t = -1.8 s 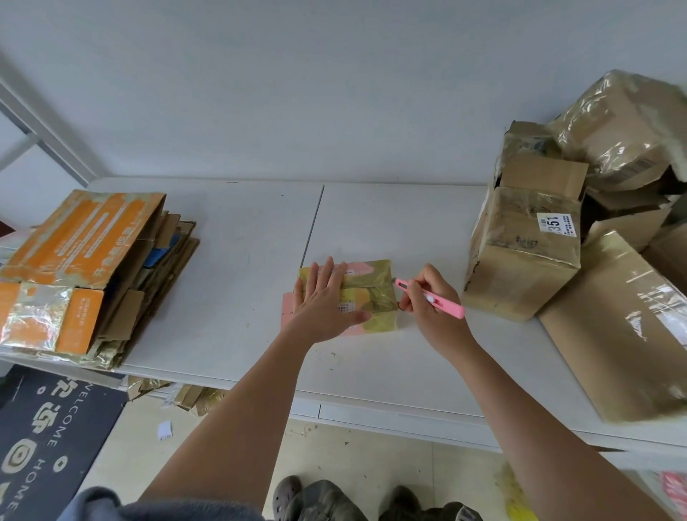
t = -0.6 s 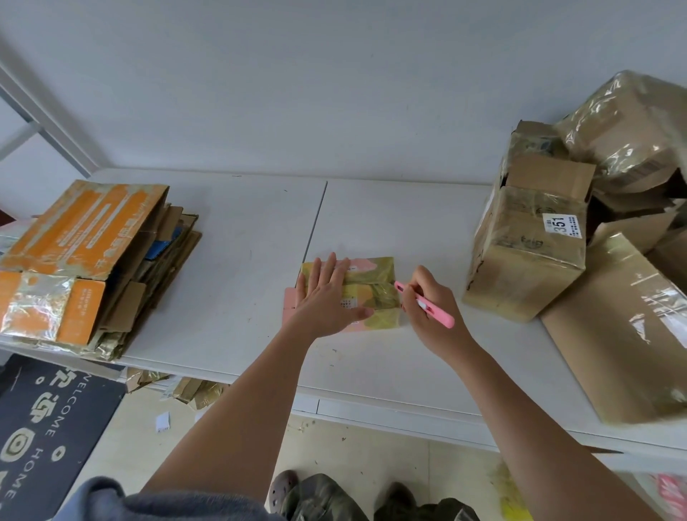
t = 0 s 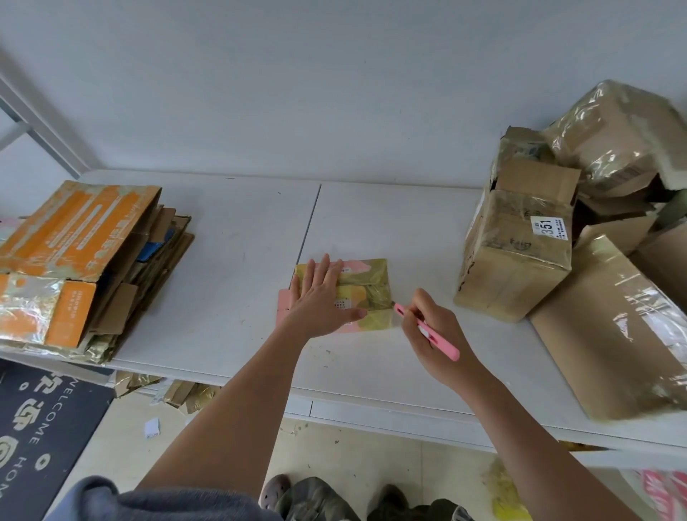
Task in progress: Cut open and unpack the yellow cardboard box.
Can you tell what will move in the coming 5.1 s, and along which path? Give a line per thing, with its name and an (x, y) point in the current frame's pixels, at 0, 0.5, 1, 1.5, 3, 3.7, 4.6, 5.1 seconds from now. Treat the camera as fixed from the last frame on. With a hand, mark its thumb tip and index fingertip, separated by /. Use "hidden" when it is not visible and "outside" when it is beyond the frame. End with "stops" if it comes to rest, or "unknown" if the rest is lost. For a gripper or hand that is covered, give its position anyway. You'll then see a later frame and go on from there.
small yellow and pink cardboard box: (340, 295) (332, 317) (352, 319) (349, 317) (347, 317) (350, 318) (349, 317) (333, 338)
pink utility knife: (427, 332) (451, 336) (436, 345) (441, 315) (432, 301) (439, 317) (457, 339) (401, 339)
left hand: (364, 309)/(339, 258) (356, 285)/(299, 276) (326, 288)/(326, 260) (332, 309)/(284, 301) (360, 319)/(334, 276) (361, 320)/(334, 277) (359, 315)/(329, 279) (314, 318)/(300, 342)
right hand: (402, 306)/(421, 323) (431, 308)/(430, 317) (420, 317)/(421, 331) (423, 288)/(421, 300) (407, 289)/(413, 302) (414, 301)/(422, 315) (435, 315)/(437, 323) (385, 319)/(380, 292)

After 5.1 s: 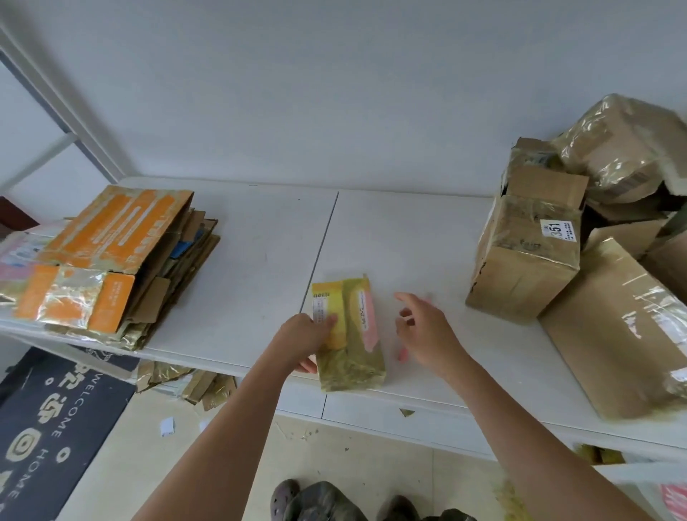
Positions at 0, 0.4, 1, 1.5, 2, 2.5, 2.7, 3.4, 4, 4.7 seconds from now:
small yellow and pink cardboard box: (348, 333) (342, 335) (343, 334) (348, 335) (348, 335) (347, 336) (349, 336) (347, 331) (332, 318) (309, 289)
pink utility knife: (413, 331) (407, 310) stops
left hand: (330, 313)/(317, 336) (328, 324)/(318, 343) (324, 327)/(314, 343) (328, 322)/(311, 314) (337, 324)/(315, 302) (325, 329)/(317, 301) (357, 327)/(320, 298) (308, 340)/(320, 334) (304, 297)/(254, 274) (254, 328)/(263, 299)
right hand: (398, 316)/(393, 291) (342, 319)/(358, 298) (361, 314)/(360, 316) (366, 334)/(374, 309) (365, 333)/(373, 306) (365, 338)/(369, 322) (360, 352)/(369, 324) (367, 341)/(383, 302) (389, 288)/(389, 308) (372, 289)/(361, 279)

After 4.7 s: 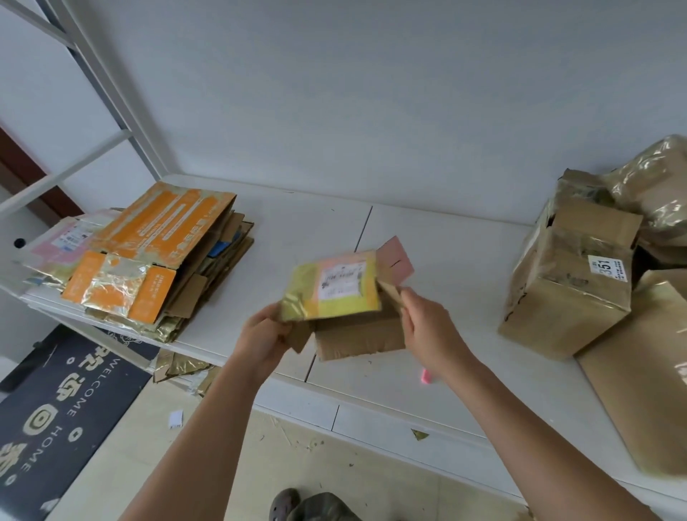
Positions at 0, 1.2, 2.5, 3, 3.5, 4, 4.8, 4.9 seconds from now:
small yellow and pink cardboard box: (343, 301) (352, 298) (337, 322) (338, 316) (147, 227) (45, 230) (82, 247) (68, 240)
left hand: (286, 334)/(297, 306) (301, 296)/(303, 289) (289, 335)/(293, 324) (290, 288)/(294, 297) (72, 259)/(81, 253) (19, 268)/outside (53, 269)/(64, 261) (43, 261)/(51, 248)
right hand: (407, 308)/(397, 297) (403, 293)/(393, 285) (346, 338)/(346, 316) (345, 347)/(351, 309) (212, 231)/(212, 209) (87, 196)/(90, 190) (94, 238)/(108, 234) (80, 227)/(86, 218)

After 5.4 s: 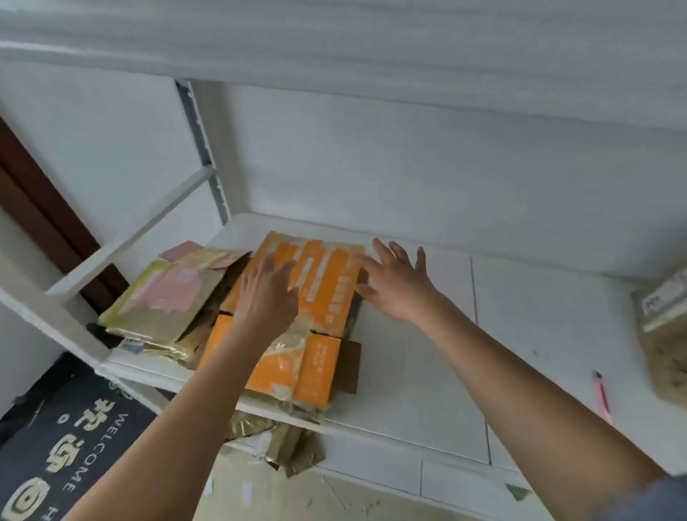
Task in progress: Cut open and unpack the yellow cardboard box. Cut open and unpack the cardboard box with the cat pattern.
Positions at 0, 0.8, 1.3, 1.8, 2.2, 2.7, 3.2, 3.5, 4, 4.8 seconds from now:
pink utility knife: (602, 399) (602, 399) (602, 399) (602, 399) (602, 399) (602, 399) (615, 422) (652, 369) (587, 343) (570, 357)
brown cardboard box with cat pattern and 351 label: (663, 333) (641, 333) (605, 311) (455, 348) (447, 352) (451, 376) (455, 376) (457, 385) (459, 381) (472, 385)
left hand: (292, 285)/(289, 256) (643, 383)/(625, 346) (657, 374)/(632, 342) (561, 361)/(534, 341) (543, 356)/(506, 348) (548, 398)/(520, 409) (549, 392)/(500, 324) (565, 406)/(506, 343) (558, 404)/(500, 353) (557, 403)/(513, 354)
right hand: (358, 281)/(354, 250) outside outside (603, 354)/(598, 321) (582, 368)/(569, 328) (579, 390)/(559, 350) (620, 433)/(609, 415) (649, 378)/(662, 376) (563, 335)/(575, 341) (549, 346)/(555, 352)

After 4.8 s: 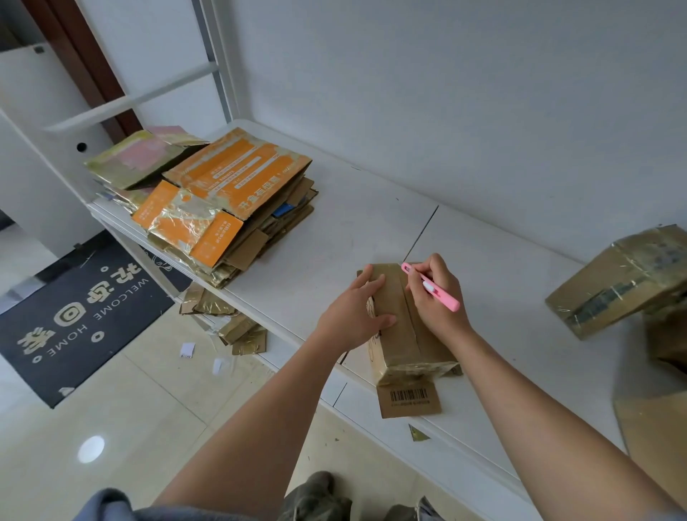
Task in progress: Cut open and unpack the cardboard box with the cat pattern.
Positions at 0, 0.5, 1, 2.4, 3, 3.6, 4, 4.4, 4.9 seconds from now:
pink utility knife: (430, 287) (427, 293) (457, 352) (534, 384) (531, 379) (527, 386) (527, 404) (522, 417) (563, 432)
left hand: (394, 317)/(383, 272) (394, 315)/(382, 272) (395, 313)/(379, 272) (426, 330)/(431, 297) (430, 347)/(431, 298) (428, 361)/(432, 299) (429, 361)/(432, 298) (430, 363)/(433, 299) (438, 352)/(432, 298)
right hand: (412, 271)/(417, 278) (406, 277)/(416, 285) (420, 336)/(434, 347) (502, 346)/(506, 356) (505, 340)/(504, 352) (496, 349)/(500, 364) (490, 366)/(495, 381) (489, 380)/(495, 392) (519, 387)/(520, 403)

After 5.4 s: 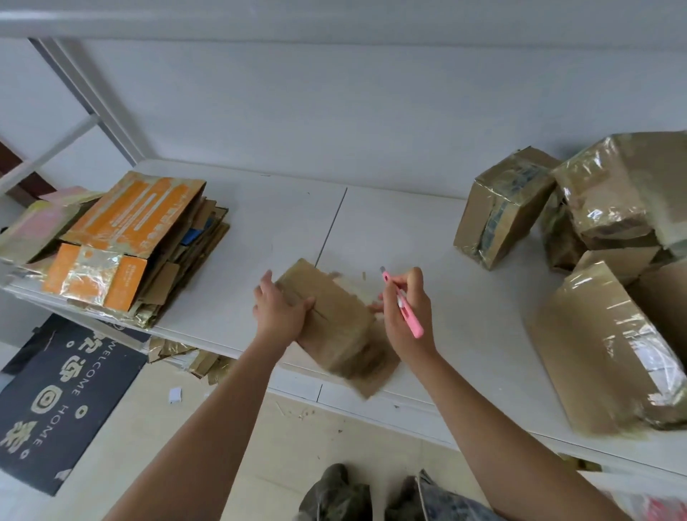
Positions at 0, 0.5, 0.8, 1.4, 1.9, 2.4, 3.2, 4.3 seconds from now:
pink utility knife: (403, 304) (440, 310) (440, 307) (440, 308) (447, 334) (453, 353) (455, 346) (427, 313)
brown cardboard box with cat pattern and 351 label: (333, 322) (349, 328) (350, 326) (352, 328) (353, 329) (357, 332) (332, 332) (328, 340)
left hand: (310, 296)/(269, 271) (355, 346)/(366, 274) (368, 334)/(365, 284) (370, 340)/(366, 289) (370, 341)/(367, 290) (371, 345)/(369, 292) (324, 295)/(297, 292) (310, 321)/(289, 335)
right hand: (389, 282)/(394, 290) (425, 284)/(425, 293) (422, 284)/(424, 292) (421, 290)/(423, 299) (422, 315)/(430, 326) (428, 335)/(435, 345) (471, 342)/(469, 321) (324, 328)/(348, 317)

